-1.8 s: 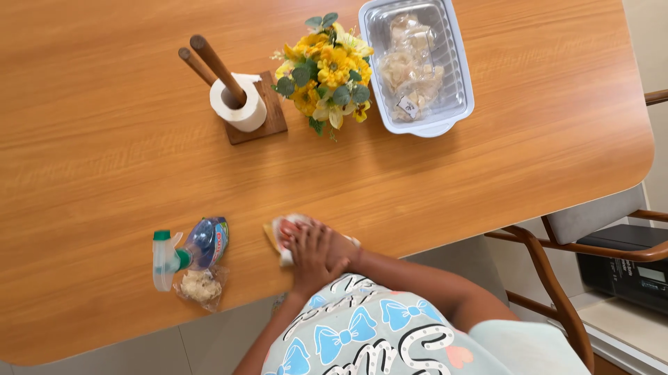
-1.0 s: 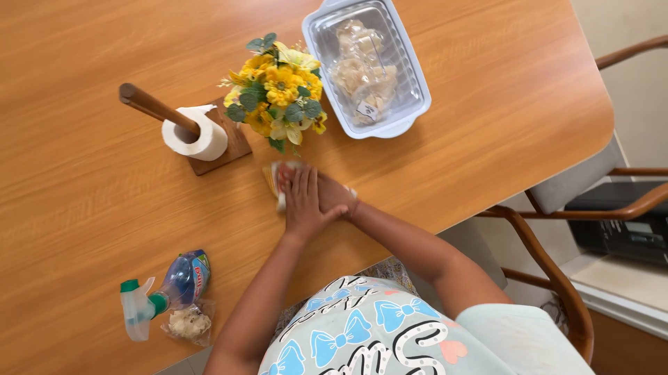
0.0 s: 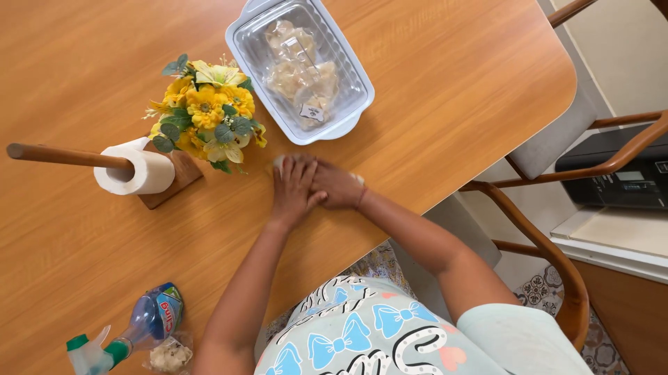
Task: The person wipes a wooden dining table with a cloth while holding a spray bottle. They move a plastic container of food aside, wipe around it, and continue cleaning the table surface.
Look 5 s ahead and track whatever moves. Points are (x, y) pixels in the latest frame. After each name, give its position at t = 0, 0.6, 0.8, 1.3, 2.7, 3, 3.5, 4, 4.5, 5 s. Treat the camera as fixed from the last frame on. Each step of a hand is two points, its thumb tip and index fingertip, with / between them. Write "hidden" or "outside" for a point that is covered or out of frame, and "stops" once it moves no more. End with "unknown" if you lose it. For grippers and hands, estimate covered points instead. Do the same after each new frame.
yellow, white and orange checked cloth: (292, 167) (372, 136) (318, 180) (374, 148) (280, 162) (260, 220) (246, 220) (234, 199) (187, 226) (236, 195)
left hand: (327, 194)/(316, 161) (345, 252)/(327, 219) (328, 248)/(302, 219) (320, 256)/(298, 229) (257, 254)/(225, 239) (258, 254)/(225, 240) (261, 256)/(225, 241) (266, 251)/(229, 241) stops
right hand: (310, 197)/(302, 188) (369, 160)/(367, 136) (326, 186)/(320, 162) (369, 172)/(370, 149) (285, 186)/(274, 162) (273, 237)/(253, 220) (260, 238)/(239, 222) (240, 215)/(223, 203) (205, 234)/(178, 232) (244, 209)/(220, 201)

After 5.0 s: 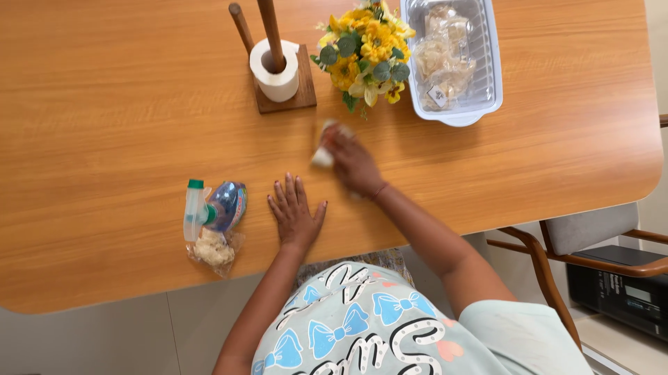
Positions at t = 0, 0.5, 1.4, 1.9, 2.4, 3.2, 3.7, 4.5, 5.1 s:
yellow, white and orange checked cloth: (330, 144) (355, 163) (378, 162) (418, 158) (412, 162) (401, 177) (491, 151) (472, 158) (501, 176)
left hand: (325, 204)/(297, 180) (324, 204)/(297, 179) (321, 204)/(294, 179) (320, 204)/(294, 179) (319, 206)/(293, 182) (353, 208)/(334, 181) (431, 201)/(421, 174) (466, 196)/(448, 166) (502, 228)/(487, 190)
right hand: (329, 159)/(316, 142) (353, 179)/(345, 159) (373, 181)/(373, 159) (404, 178)/(410, 155) (402, 181)/(406, 160) (390, 194)/(398, 172) (475, 169)/(483, 146) (471, 176)/(467, 153) (498, 193)/(494, 180)

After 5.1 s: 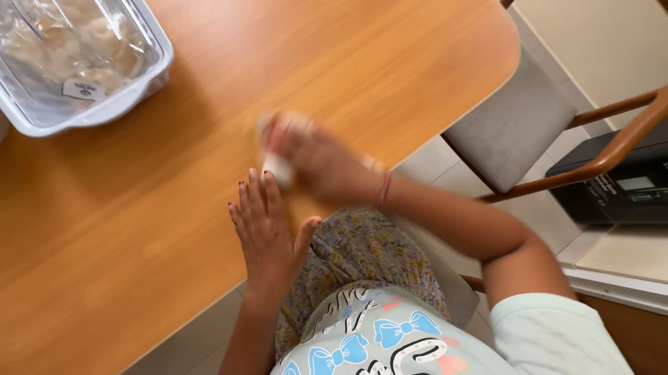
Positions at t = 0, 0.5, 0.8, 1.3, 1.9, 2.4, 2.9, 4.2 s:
yellow, white and orange checked cloth: (282, 144) (310, 141) (319, 140) (382, 51) (326, 116) (338, 123) (310, 143) (259, 119)
left hand: (322, 219)/(268, 175) (338, 215)/(291, 170) (379, 195)/(336, 145) (421, 189)/(388, 136) (376, 210)/(341, 161) (299, 232)/(263, 195) (302, 232)/(255, 198) (308, 232)/(242, 197)
right hand: (296, 169)/(277, 156) (319, 174)/(309, 149) (331, 173)/(326, 154) (380, 82)/(376, 50) (325, 155)/(317, 121) (340, 159)/(333, 125) (318, 177)/(303, 146) (271, 157)/(254, 121)

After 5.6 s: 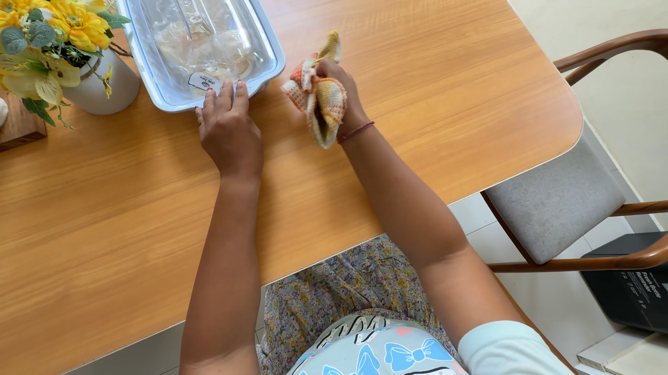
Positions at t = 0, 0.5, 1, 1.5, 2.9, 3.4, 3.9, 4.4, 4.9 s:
yellow, white and orange checked cloth: (319, 94) (323, 81) (314, 117) (254, 94) (370, 195) (397, 168) (403, 165) (334, 132) (314, 138)
light blue plastic food container with clear lid: (200, 33) (200, 33) (201, 29) (199, 14) (225, 40) stops
left hand: (240, 105)/(241, 83) (235, 110)/(240, 82) (227, 106)/(228, 80) (220, 85)/(219, 62) (389, 220)/(364, 180) (397, 239)/(370, 192) (390, 243)/(361, 184) (396, 247)/(362, 180) (366, 218)/(333, 167)
right hand: (294, 69)/(295, 70) (322, 63)/(322, 57) (330, 112)/(303, 111) (266, 101)/(251, 76) (381, 222)/(367, 204) (401, 193)/(400, 164) (394, 191)/(397, 161) (346, 162)/(331, 134) (331, 166)/(311, 141)

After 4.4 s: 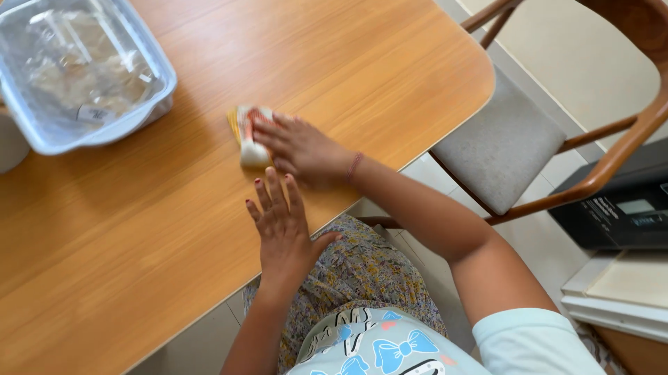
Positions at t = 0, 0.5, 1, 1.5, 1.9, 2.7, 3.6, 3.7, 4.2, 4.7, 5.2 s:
yellow, white and orange checked cloth: (254, 135) (234, 146) (233, 156) (232, 153) (231, 134) (251, 127) (336, 106) (345, 103) (350, 102) (286, 131) (252, 146)
left hand: (343, 234)/(288, 177) (307, 214)/(262, 170) (279, 196)/(234, 139) (268, 192)/(220, 139) (263, 199)/(225, 142) (277, 202)/(245, 144) (357, 171)/(344, 115) (363, 166)/(350, 111) (365, 171)/(354, 107) (335, 196)/(296, 138) (317, 197)/(265, 143)
right hand: (275, 162)/(251, 138) (260, 170)/(232, 150) (258, 177)/(235, 159) (250, 181)/(223, 160) (250, 163)/(229, 136) (270, 158)/(249, 132) (336, 149)/(334, 135) (340, 149)/(341, 143) (342, 142)/(341, 111) (295, 172)/(285, 139) (283, 185)/(260, 160)

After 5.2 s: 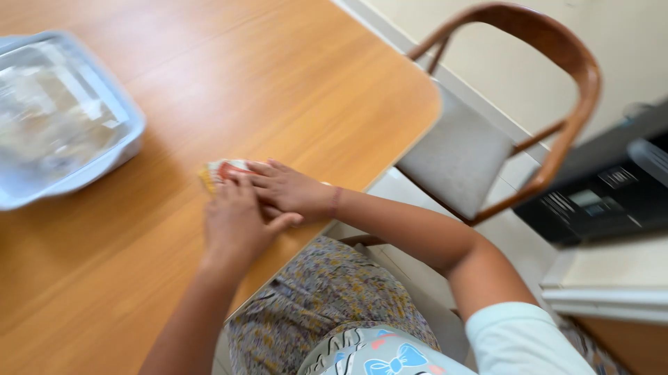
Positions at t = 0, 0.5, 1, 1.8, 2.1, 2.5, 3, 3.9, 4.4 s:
yellow, white and orange checked cloth: (229, 177) (190, 181) (138, 244) (37, 265) (22, 260) (149, 239) (163, 219) (213, 200) (227, 144)
left hand: (297, 219)/(241, 173) (267, 214)/(200, 176) (234, 268)/(155, 236) (221, 315)/(129, 294) (220, 314)/(126, 294) (221, 320)/(117, 298) (224, 316)/(129, 288) (285, 284)/(215, 242) (289, 282)/(209, 243)
right hand: (262, 211)/(237, 190) (229, 211)/(203, 192) (190, 265)/(158, 250) (80, 271)/(28, 263) (61, 272)/(13, 261) (188, 259)/(146, 247) (198, 236)/(162, 220) (245, 213)/(218, 200) (219, 148)/(206, 122)

